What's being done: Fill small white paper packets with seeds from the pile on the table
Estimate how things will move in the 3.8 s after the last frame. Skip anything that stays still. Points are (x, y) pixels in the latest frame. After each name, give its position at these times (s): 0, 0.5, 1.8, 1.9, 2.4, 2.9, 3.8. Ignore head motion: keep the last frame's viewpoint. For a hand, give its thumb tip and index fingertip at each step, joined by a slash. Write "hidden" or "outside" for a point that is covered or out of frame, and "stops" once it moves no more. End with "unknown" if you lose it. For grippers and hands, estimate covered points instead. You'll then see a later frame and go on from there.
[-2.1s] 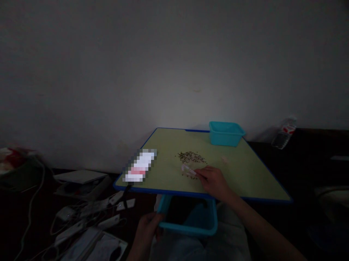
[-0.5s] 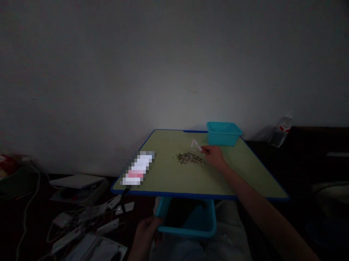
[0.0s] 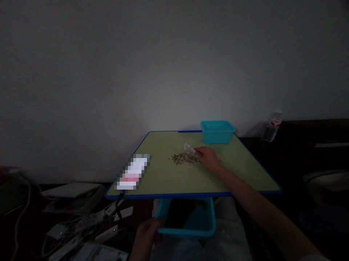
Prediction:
small white paper packet: (189, 149) (187, 151) (184, 156) stops
right hand: (198, 152)/(193, 150) (196, 155)/(191, 152) (193, 159)/(188, 157) stops

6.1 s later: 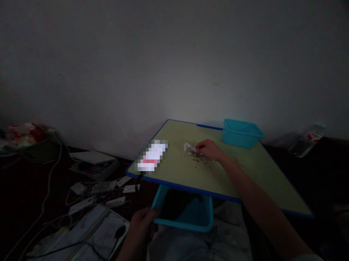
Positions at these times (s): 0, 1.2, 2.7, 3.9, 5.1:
small white paper packet: (189, 148) (196, 152) (197, 155) (197, 156) (205, 154)
turquoise plastic tub with dark seeds: (183, 208) (194, 212) stops
left hand: (159, 207)/(156, 222) (171, 207)/(166, 222) stops
right hand: (198, 150)/(196, 151) (205, 155)/(202, 155) (205, 158)/(202, 157) (206, 159)/(203, 158) (213, 157)/(209, 155)

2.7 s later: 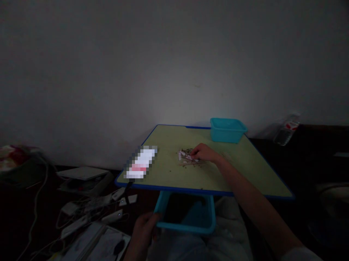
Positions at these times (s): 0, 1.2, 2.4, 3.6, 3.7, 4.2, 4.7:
small white paper packet: (185, 156) (185, 157) (192, 155) (205, 155) (205, 155) (203, 158) (198, 160)
right hand: (193, 158)/(190, 158) (194, 159)/(191, 159) (200, 156)/(196, 155) (213, 158)/(210, 159) (213, 158)/(210, 159) (211, 160)/(209, 160) (207, 162)/(204, 161)

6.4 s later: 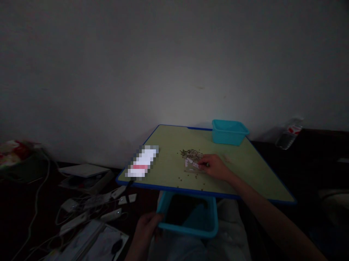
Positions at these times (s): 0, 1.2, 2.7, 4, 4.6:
small white paper packet: (191, 165) (196, 178) hidden (212, 161) (205, 158)
right hand: (201, 166)/(197, 167) (208, 182)/(204, 184) unknown

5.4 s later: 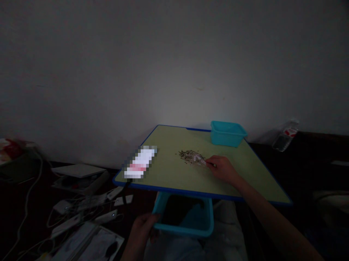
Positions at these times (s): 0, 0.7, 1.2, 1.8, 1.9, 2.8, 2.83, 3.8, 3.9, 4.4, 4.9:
small white paper packet: (200, 160) (199, 159) (196, 159) (194, 158) (193, 158) (192, 159) (192, 159) (183, 177) (180, 180) (198, 164) (181, 185)
right hand: (209, 164)/(205, 164) (208, 163)/(204, 163) (205, 163)/(201, 163) (202, 162)/(198, 162) (202, 162)/(198, 162) (201, 162)/(197, 162) (201, 162)/(197, 162) (196, 180)/(191, 180) (195, 183)/(189, 181) (208, 169)/(203, 168) (195, 189)/(189, 188)

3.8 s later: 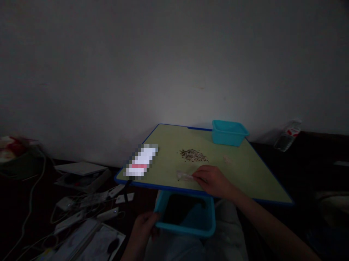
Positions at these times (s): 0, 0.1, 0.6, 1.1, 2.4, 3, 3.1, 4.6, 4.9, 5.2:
small white paper packet: (184, 176) (182, 179) (199, 164) (183, 184) (191, 159) (186, 160) (186, 162) (193, 171) (213, 165) (222, 160)
right hand: (197, 179)/(192, 179) (196, 182)/(190, 180) (210, 168)/(205, 167) (196, 188)/(191, 187) (200, 163)/(196, 163) (195, 163)/(191, 163) (196, 166)/(192, 165) (203, 184)/(200, 183) (222, 175)/(220, 175) (230, 166)/(228, 167)

